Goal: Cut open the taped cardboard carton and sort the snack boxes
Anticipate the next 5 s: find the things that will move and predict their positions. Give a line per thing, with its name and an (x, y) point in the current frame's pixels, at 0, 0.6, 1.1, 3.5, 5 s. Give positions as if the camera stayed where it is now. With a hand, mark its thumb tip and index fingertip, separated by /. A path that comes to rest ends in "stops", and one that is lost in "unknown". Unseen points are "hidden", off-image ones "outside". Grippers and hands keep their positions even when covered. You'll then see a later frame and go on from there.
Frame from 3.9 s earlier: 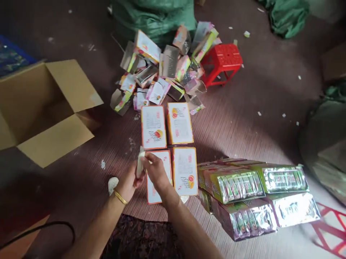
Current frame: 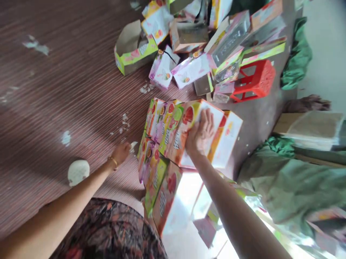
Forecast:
small pale utility knife: (132, 146) (170, 170) (157, 173) hidden (210, 137)
stack of closed fruit-print snack boxes: (184, 162) (184, 162) (184, 162) (184, 162) (186, 148)
left hand: (132, 145)/(130, 152) (171, 178)/(166, 176) (155, 184)/(152, 183) unknown
right hand: (199, 123)/(203, 108) (188, 192)/(190, 180) (189, 190)/(191, 179) unknown

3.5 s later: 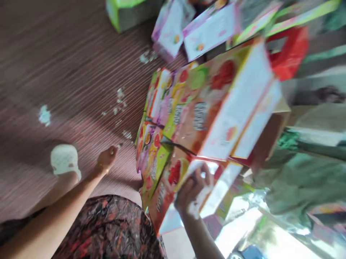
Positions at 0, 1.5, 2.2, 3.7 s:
small pale utility knife: hidden (235, 111) (239, 108) (258, 102)
stack of closed fruit-print snack boxes: (195, 147) (202, 131) (212, 124) (230, 114)

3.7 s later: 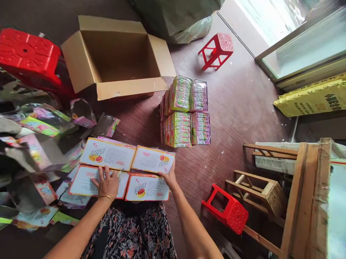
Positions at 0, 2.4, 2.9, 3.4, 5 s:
small pale utility knife: (118, 175) (116, 167) stops
stack of closed fruit-print snack boxes: (129, 173) (120, 168) (120, 169) stops
left hand: (116, 176)/(116, 174) (120, 166)/(115, 169) unknown

